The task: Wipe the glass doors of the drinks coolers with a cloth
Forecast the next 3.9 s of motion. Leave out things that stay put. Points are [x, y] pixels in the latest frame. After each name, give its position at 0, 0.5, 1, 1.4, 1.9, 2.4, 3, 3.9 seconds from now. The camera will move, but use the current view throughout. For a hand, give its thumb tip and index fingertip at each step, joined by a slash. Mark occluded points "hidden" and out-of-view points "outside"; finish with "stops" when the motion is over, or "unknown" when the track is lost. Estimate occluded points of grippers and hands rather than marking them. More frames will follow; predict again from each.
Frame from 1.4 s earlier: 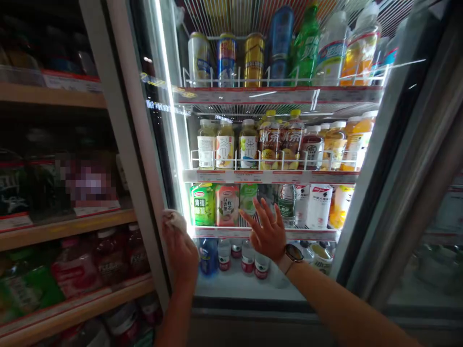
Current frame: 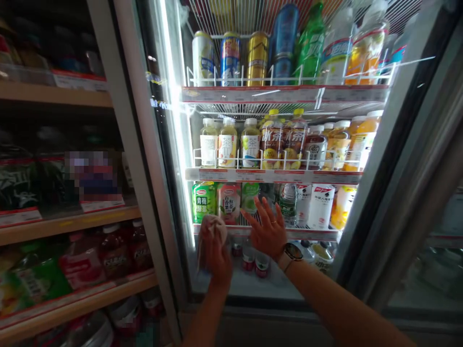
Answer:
white cleaning cloth: [213, 232] [217, 186] [256, 201] [242, 172] [226, 174] [223, 217] [243, 263] [265, 248]
left hand: [220, 245]/[215, 230] [226, 198]/[224, 177] [256, 217]/[255, 196] [216, 202]/[201, 176] [203, 203]/[193, 178] [203, 203]/[194, 178] [205, 205]/[191, 183] [256, 220]/[254, 201]
right hand: [253, 226]/[242, 210] [255, 226]/[243, 209] [260, 241]/[263, 217] [249, 202]/[234, 179] [227, 203]/[213, 188] [237, 225]/[219, 224] [257, 268]/[238, 266] [280, 258]/[265, 253]

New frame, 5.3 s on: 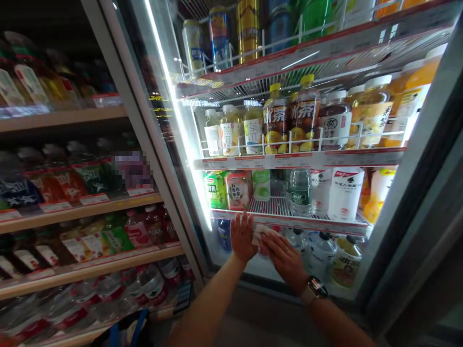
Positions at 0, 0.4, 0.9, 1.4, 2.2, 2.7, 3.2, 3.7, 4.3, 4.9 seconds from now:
white cleaning cloth: [263, 235] [333, 199] [267, 239] [289, 186] [218, 193] [234, 210] [242, 230] [245, 225] [284, 202] [273, 198]
left hand: [256, 235]/[250, 219] [255, 235]/[251, 221] [250, 241]/[250, 225] [211, 211]/[199, 197] [211, 216]/[199, 201] [210, 215]/[199, 201] [227, 222]/[221, 206] [233, 222]/[226, 207] stops
right hand: [273, 248]/[258, 241] [331, 220]/[329, 204] [281, 250]/[266, 245] [286, 211]/[282, 192] [231, 213]/[213, 200] [246, 227]/[231, 217] [257, 239]/[240, 233] [258, 239]/[242, 230] [285, 223]/[278, 210] [275, 221]/[268, 206]

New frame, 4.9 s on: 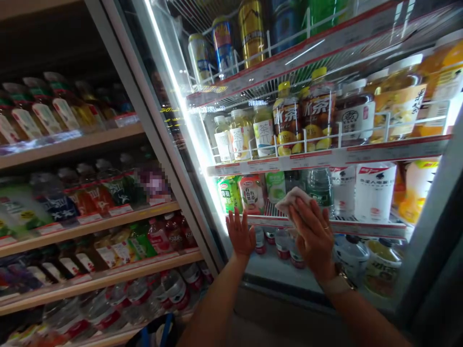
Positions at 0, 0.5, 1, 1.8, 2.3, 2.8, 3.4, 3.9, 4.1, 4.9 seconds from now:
white cleaning cloth: [293, 201] [277, 213] [263, 239] [272, 230] [265, 240] [305, 203] [307, 203] [265, 244] [322, 205] [408, 197]
right hand: [297, 225]/[288, 211] [287, 230]/[274, 220] [279, 250]/[264, 244] [286, 243]/[271, 235] [277, 254]/[263, 248] [308, 224]/[299, 211] [314, 224]/[303, 213] [278, 256]/[265, 251] [333, 225]/[322, 215] [399, 224]/[405, 208]

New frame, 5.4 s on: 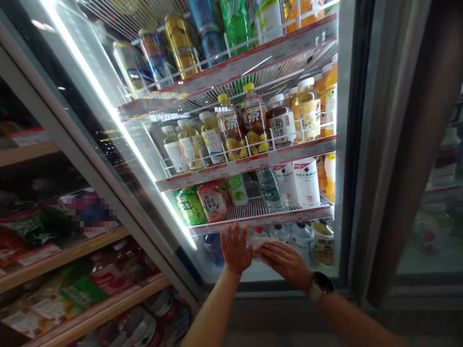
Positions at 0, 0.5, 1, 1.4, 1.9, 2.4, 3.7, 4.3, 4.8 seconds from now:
white cleaning cloth: [260, 247] [317, 206] [278, 226] [262, 219] [224, 254] [175, 183] [179, 249] [186, 243] [201, 260]
left hand: [249, 245]/[246, 228] [250, 242]/[246, 228] [249, 242]/[246, 228] [242, 248]/[236, 233] [194, 231]/[174, 219] [195, 233]/[178, 221] [160, 226]/[143, 214] [141, 234]/[133, 216] [70, 222]/[82, 208]
right hand: [269, 259]/[257, 256] [315, 223]/[313, 211] [291, 237]/[277, 234] [271, 235]/[258, 227] [241, 264]/[224, 263] [195, 201]/[164, 191] [188, 251]/[177, 251] [199, 251]/[184, 252] unknown

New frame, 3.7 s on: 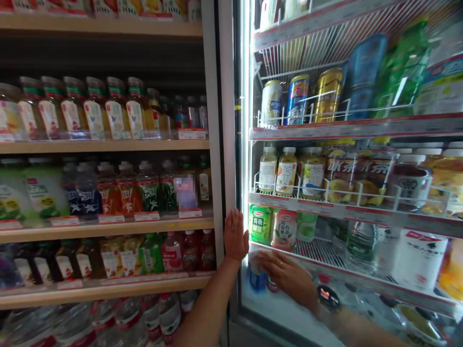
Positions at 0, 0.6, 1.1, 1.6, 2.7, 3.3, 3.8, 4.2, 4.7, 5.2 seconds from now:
white cleaning cloth: [258, 260] [267, 259] [294, 288] [337, 336] [352, 197] [323, 231] [321, 254] [321, 264] [407, 234] [456, 311]
left hand: [246, 231]/[240, 215] [231, 232]/[232, 214] [182, 198]/[186, 188] [238, 237]/[247, 218] [306, 239]/[306, 218] [307, 241]/[307, 219] [306, 243]/[304, 220] [301, 240]/[304, 220] [309, 242]/[312, 219] [460, 283]/outside
right hand: [269, 268]/[256, 262] [280, 274]/[265, 267] unknown

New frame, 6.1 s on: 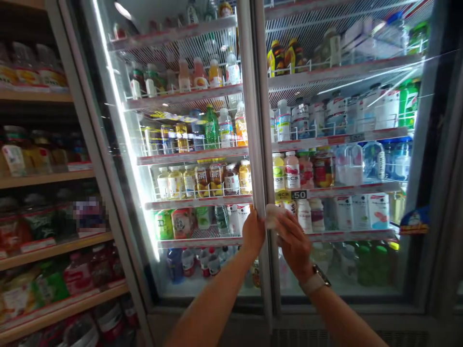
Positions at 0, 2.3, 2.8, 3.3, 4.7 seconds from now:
white cleaning cloth: [275, 216] hidden outside outside outside
framed glass cooler door: [190, 156] hidden outside outside outside

